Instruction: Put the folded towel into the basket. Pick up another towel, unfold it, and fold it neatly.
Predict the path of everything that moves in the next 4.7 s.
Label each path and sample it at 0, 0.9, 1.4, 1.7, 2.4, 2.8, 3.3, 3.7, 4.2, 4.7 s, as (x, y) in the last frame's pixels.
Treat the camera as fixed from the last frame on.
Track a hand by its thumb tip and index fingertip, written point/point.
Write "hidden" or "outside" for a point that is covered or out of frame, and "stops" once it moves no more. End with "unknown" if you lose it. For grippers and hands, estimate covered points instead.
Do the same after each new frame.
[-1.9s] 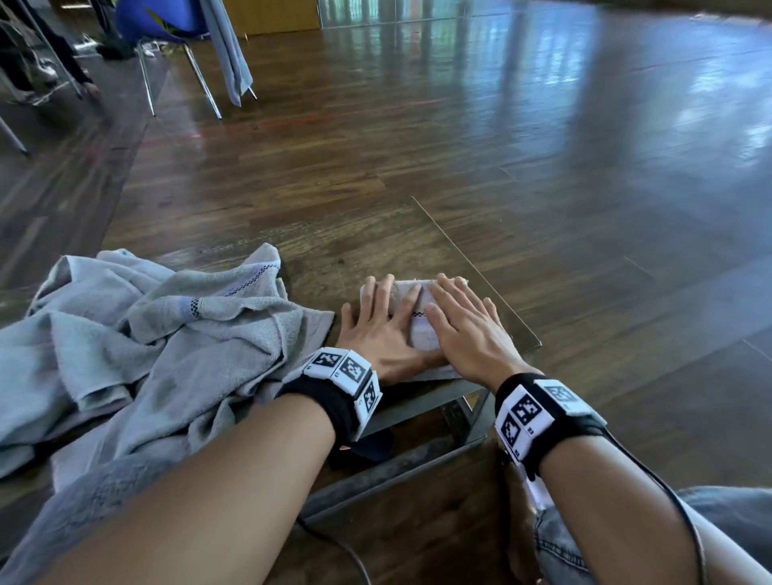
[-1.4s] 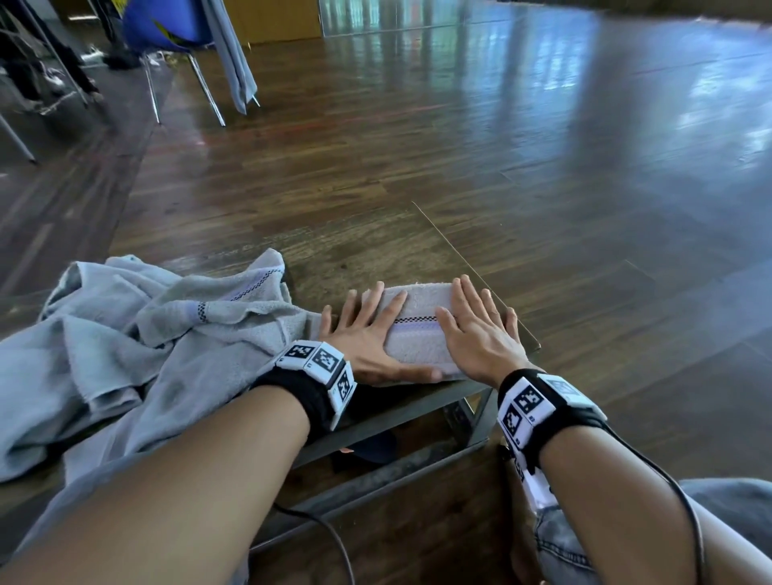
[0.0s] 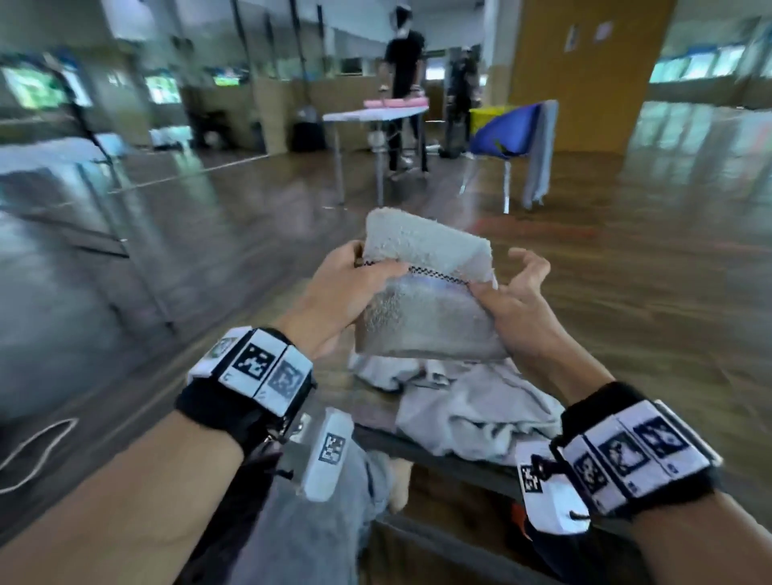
grey towel with checkered stripe: (427, 287) (205, 542) (217, 553) (220, 552) (216, 558) (216, 558) hidden hidden hidden hidden
grey towel with checkered stripe: (489, 408) (489, 408) (489, 408) (489, 408) (489, 408) (489, 408) (489, 408) (500, 399) (528, 397) (549, 382)
left hand: (409, 266)/(402, 257) (176, 540)/(171, 531) (190, 547)/(191, 560) (196, 551)/(195, 563) (203, 451)/(204, 465) (345, 298)/(346, 322) (483, 377)/(471, 382) (484, 350)/(478, 352) (564, 333)/(572, 321) (524, 398)/(515, 390)
right hand: (471, 278)/(503, 257) (227, 529)/(254, 509) (239, 554)/(241, 542) (231, 561)/(237, 556) (211, 442)/(212, 458) (361, 300)/(354, 317) (558, 375)/(553, 385) (536, 365)/(533, 368) (537, 366)/(566, 328) (653, 331)/(632, 325)

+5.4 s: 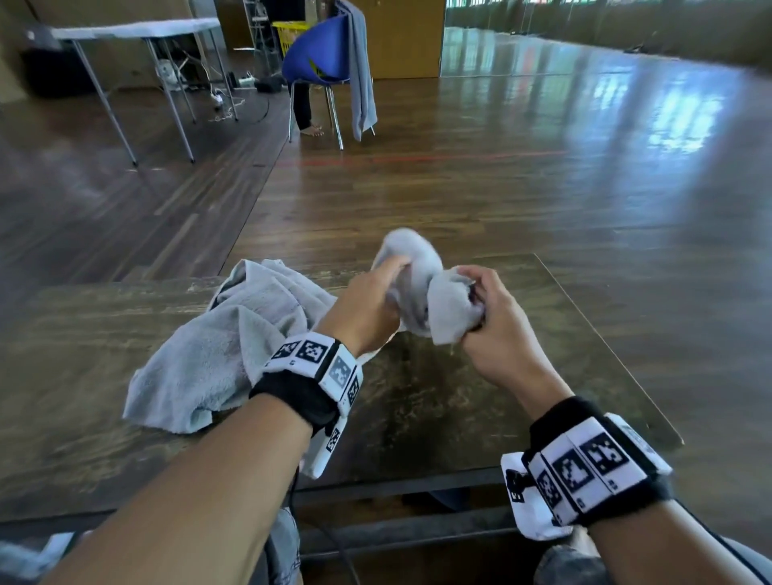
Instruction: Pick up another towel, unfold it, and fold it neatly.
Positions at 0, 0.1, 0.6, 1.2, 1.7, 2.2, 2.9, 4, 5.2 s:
grey towel with checkered stripe: (422, 292) (428, 313) (420, 328) (409, 333) (396, 313) (391, 324) (397, 400) (485, 355) (469, 194)
left hand: (393, 296)/(415, 265) (393, 299)/(408, 284) (425, 315)/(410, 311) (410, 308)/(394, 306) (344, 255)/(338, 265) (332, 260)/(318, 275) (360, 360)/(345, 376) (461, 326)/(470, 336) (392, 145)/(387, 165)
right hand: (463, 334)/(455, 272) (462, 341)/(455, 275) (448, 338)/(435, 275) (444, 300)/(451, 310) (470, 291)/(477, 297) (488, 330)/(483, 332) (502, 392)/(502, 403) (517, 325)/(513, 336) (570, 136)/(560, 147)

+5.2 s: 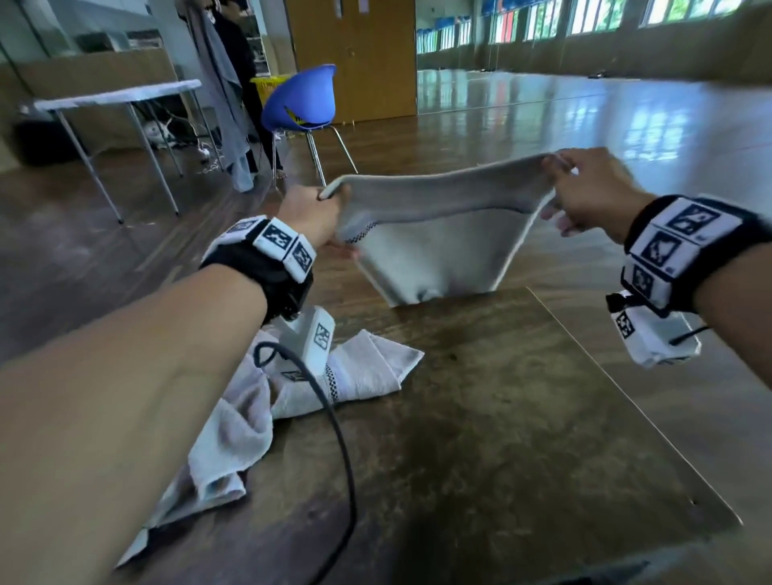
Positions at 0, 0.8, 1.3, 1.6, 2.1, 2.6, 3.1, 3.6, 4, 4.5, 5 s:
grey towel with checkered stripe: (440, 235) (434, 326) (435, 356) (450, 460) (455, 504) (456, 475) (468, 443) (469, 447) (466, 486) (465, 514) (467, 560)
left hand: (349, 189)/(344, 212) (359, 363)/(352, 355) (339, 400)/(328, 417) (309, 526)/(257, 542) (416, 546)/(384, 570) (430, 397)/(426, 365) (427, 396)/(422, 357) (425, 396)/(424, 363) (405, 471)/(398, 464) (333, 579)/outside (296, 556)/outside
right hand: (546, 162)/(536, 175) (527, 340)/(558, 356) (579, 378)/(598, 414) (611, 519)/(693, 582) (566, 583)/outside (457, 375)/(444, 360) (541, 327)/(543, 319) (534, 358)/(537, 351) (605, 512)/(627, 525) (624, 581)/outside outside

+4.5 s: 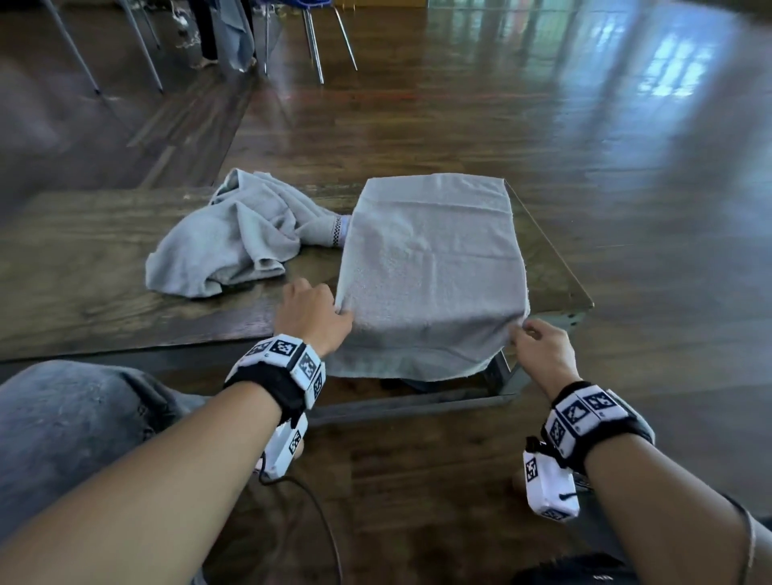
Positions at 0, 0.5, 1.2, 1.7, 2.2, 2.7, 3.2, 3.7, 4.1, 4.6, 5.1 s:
grey towel with checkered stripe: (432, 275) (430, 292) (435, 250) (428, 248) (439, 236) (469, 226) (450, 243) (437, 293) (438, 262) (438, 275) (437, 256)
left hand: (348, 308)/(326, 314) (327, 291)/(320, 307) (323, 260)/(341, 239) (357, 279)/(376, 269) (366, 233)/(364, 221) (385, 189)/(392, 209) (349, 196)/(332, 207) (352, 304)/(349, 322) (382, 177)/(373, 183) (384, 206)/(376, 210) (377, 212)/(377, 206)
right hand: (518, 326)/(516, 345) (494, 371)/(486, 373) (539, 265)/(538, 260) (488, 295)/(462, 264) (491, 251)/(500, 262) (554, 199)/(560, 225) (550, 234)/(548, 243) (524, 301)/(513, 326) (528, 209)/(538, 227) (495, 221)/(504, 220) (494, 207)/(497, 205)

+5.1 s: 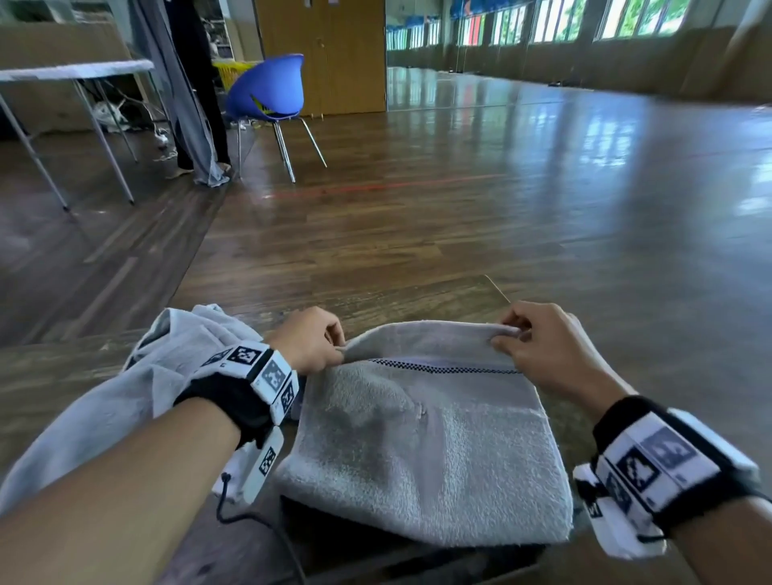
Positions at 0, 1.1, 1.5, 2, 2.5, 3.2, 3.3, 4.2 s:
grey towel with checkered stripe: (428, 422) (444, 450) (439, 448) (438, 451) (441, 455) (439, 453) (440, 454) (428, 422)
left hand: (343, 356)/(342, 349) (453, 350)/(447, 351) (444, 334)/(440, 335) (437, 342)/(435, 340) (438, 347)/(438, 346) (454, 344)/(433, 346) (451, 347)/(430, 349) (315, 338)/(323, 333)
right hand: (493, 342)/(498, 343) (474, 342)/(451, 331) (463, 342)/(454, 330) (454, 343)/(451, 331) (436, 352)/(442, 336) (441, 347)/(446, 334) (441, 346)/(446, 333) (552, 304)/(570, 294)

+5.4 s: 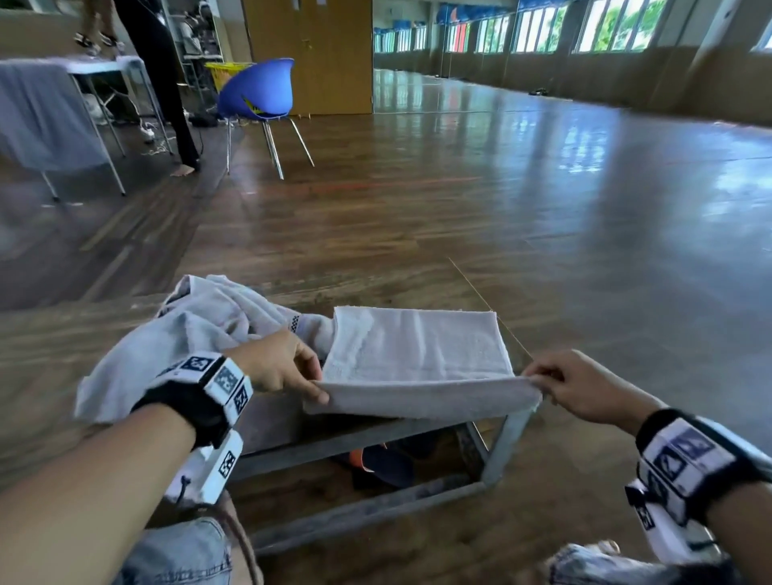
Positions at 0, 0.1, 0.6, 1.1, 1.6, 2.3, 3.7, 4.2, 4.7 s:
grey towel with checkered stripe: (420, 362) (417, 363) (419, 340) (417, 347) (384, 347) (437, 332) (427, 333) (428, 335) (423, 363)
left hand: (325, 404)/(314, 390) (324, 400)/(316, 388) (346, 307)/(338, 311) (349, 317)/(341, 322) (318, 315)/(310, 320) (359, 358)/(351, 349) (380, 355)/(376, 351) (371, 352)/(371, 353) (404, 359)/(383, 361)
right hand: (532, 381)/(524, 392) (529, 369)/(523, 381) (499, 298)/(492, 301) (481, 320)/(482, 318) (456, 318)/(457, 315) (525, 375)/(533, 366) (455, 354)/(456, 353) (466, 363)/(470, 357) (449, 349)/(457, 351)

